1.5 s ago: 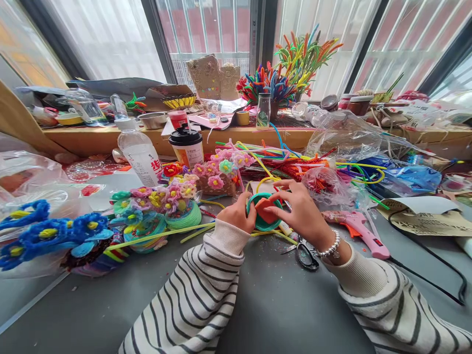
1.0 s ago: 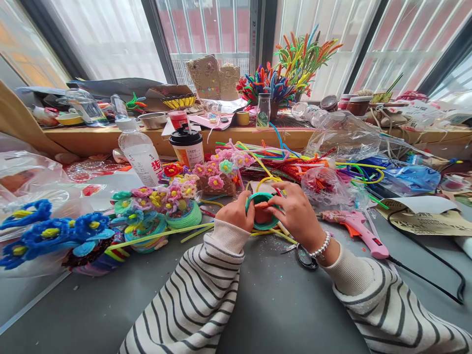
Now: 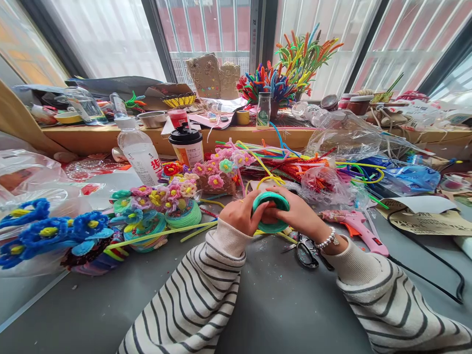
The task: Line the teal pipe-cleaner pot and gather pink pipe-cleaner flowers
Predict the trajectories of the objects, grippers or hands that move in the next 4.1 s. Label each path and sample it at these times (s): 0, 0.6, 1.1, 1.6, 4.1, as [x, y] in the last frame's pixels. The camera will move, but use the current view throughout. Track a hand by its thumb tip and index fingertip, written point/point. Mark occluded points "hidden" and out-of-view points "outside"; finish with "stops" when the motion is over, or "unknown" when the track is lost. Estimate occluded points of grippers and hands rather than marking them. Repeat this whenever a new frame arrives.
teal pipe-cleaner pot: [271, 211] [264, 201] [263, 213] [266, 205] [263, 217]
orange clay piece: hidden hidden [258, 209] [263, 203] [261, 219]
left hand: [264, 205]/[258, 192] [265, 211]/[261, 185] [224, 203]/[269, 197] [244, 183]/[272, 187] [255, 192]/[256, 204]
right hand: [266, 210]/[264, 192] [274, 192]/[260, 201] [275, 211]/[283, 213] [278, 206]/[284, 208] [266, 209]/[266, 209]

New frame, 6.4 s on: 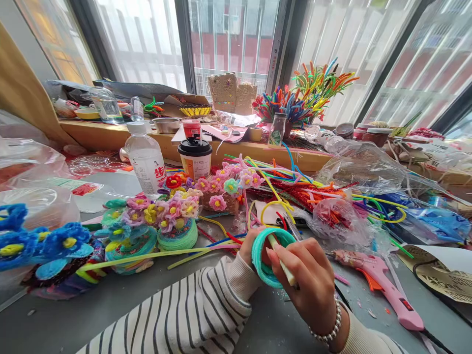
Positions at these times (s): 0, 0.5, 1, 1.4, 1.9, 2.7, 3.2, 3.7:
cream stick-shaped craft tool: [282, 261] [286, 258] [293, 255] [288, 254] [301, 247] [290, 248] [301, 249] [284, 244]
right hand: [273, 259]/[271, 252] [278, 254]/[278, 256] [283, 249]/[283, 252] [277, 248]/[277, 252] [290, 244]/[291, 245] [284, 243]/[288, 250] [289, 241]/[292, 248] [279, 241]/[282, 243]

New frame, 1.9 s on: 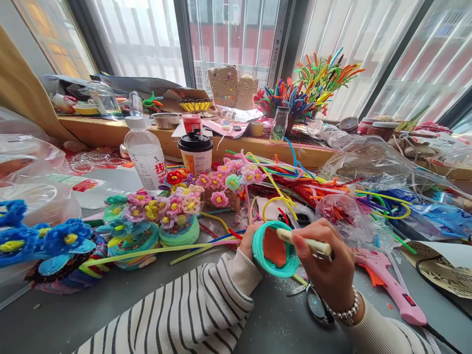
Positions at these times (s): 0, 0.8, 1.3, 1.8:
cream stick-shaped craft tool: [304, 243] [293, 244] [304, 245] [287, 240]
right hand: [293, 240]/[294, 241] [287, 239]/[291, 246] [292, 237]/[295, 244] [282, 237]/[285, 239]

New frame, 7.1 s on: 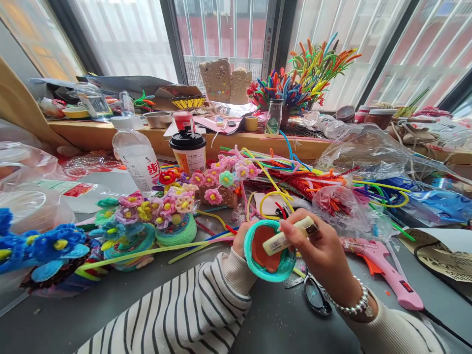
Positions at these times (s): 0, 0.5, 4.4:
cream stick-shaped craft tool: [290, 236] [281, 253] [282, 250]
right hand: [284, 230]/[286, 237] [266, 258]/[271, 265] [271, 248]/[273, 247]

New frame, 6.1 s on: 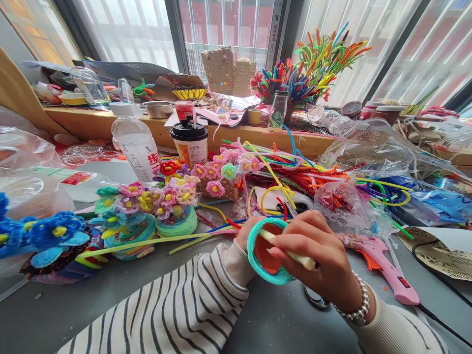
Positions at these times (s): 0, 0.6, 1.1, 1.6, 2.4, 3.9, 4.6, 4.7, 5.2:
teal pipe-cleaner pot: hidden hidden [269, 248] [269, 247] [269, 242] [269, 245] [267, 241] [268, 241] [265, 234]
orange clay piece: hidden hidden [268, 251] [268, 249] [269, 242] [268, 246] [268, 240] [268, 240] [264, 232]
cream stick-shaped craft tool: [287, 250] [277, 256] [277, 252] [283, 250] [295, 247] [283, 256] [299, 241] [296, 242] [310, 222]
right hand: [272, 251]/[273, 249] [264, 257]/[265, 254] [267, 254]/[265, 249] [272, 247]/[274, 245] [283, 236]/[285, 242] [272, 250]/[274, 249] [288, 236]/[289, 240] [285, 237]/[286, 241] [297, 224]/[298, 224]

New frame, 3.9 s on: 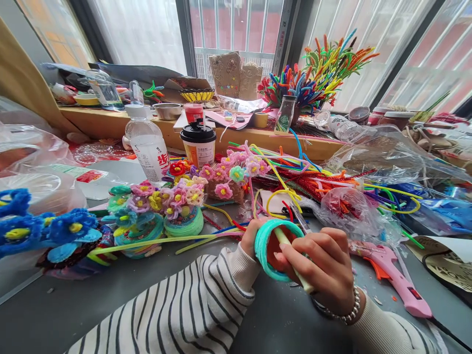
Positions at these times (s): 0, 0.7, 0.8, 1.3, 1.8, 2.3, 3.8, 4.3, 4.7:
teal pipe-cleaner pot: [278, 249] [276, 244] [277, 244] [273, 238] [277, 254] [278, 251] [271, 239] [269, 240] [269, 243]
orange clay piece: [277, 250] [277, 243] [278, 243] [273, 236] [276, 252] [278, 249] [272, 238] [269, 239] [270, 242]
cream stick-shaped craft tool: [294, 261] [310, 246] [307, 247] [322, 227] [302, 249] [306, 241] [315, 231] [294, 242] [294, 245]
left hand: [267, 217]/[270, 225] [263, 217]/[279, 219] [264, 218]/[280, 219] [269, 213]/[278, 220] [278, 221]/[280, 232] [271, 220]/[268, 232] [260, 212]/[265, 224] [255, 215]/[254, 228] [255, 215]/[251, 230]
right hand: [282, 254]/[284, 252] [299, 240]/[301, 245] [296, 241]/[298, 246] [308, 228]/[309, 228] [292, 247]/[296, 252] [292, 237]/[299, 245] [303, 228]/[305, 235] [284, 238]/[288, 246] [284, 238]/[290, 251]

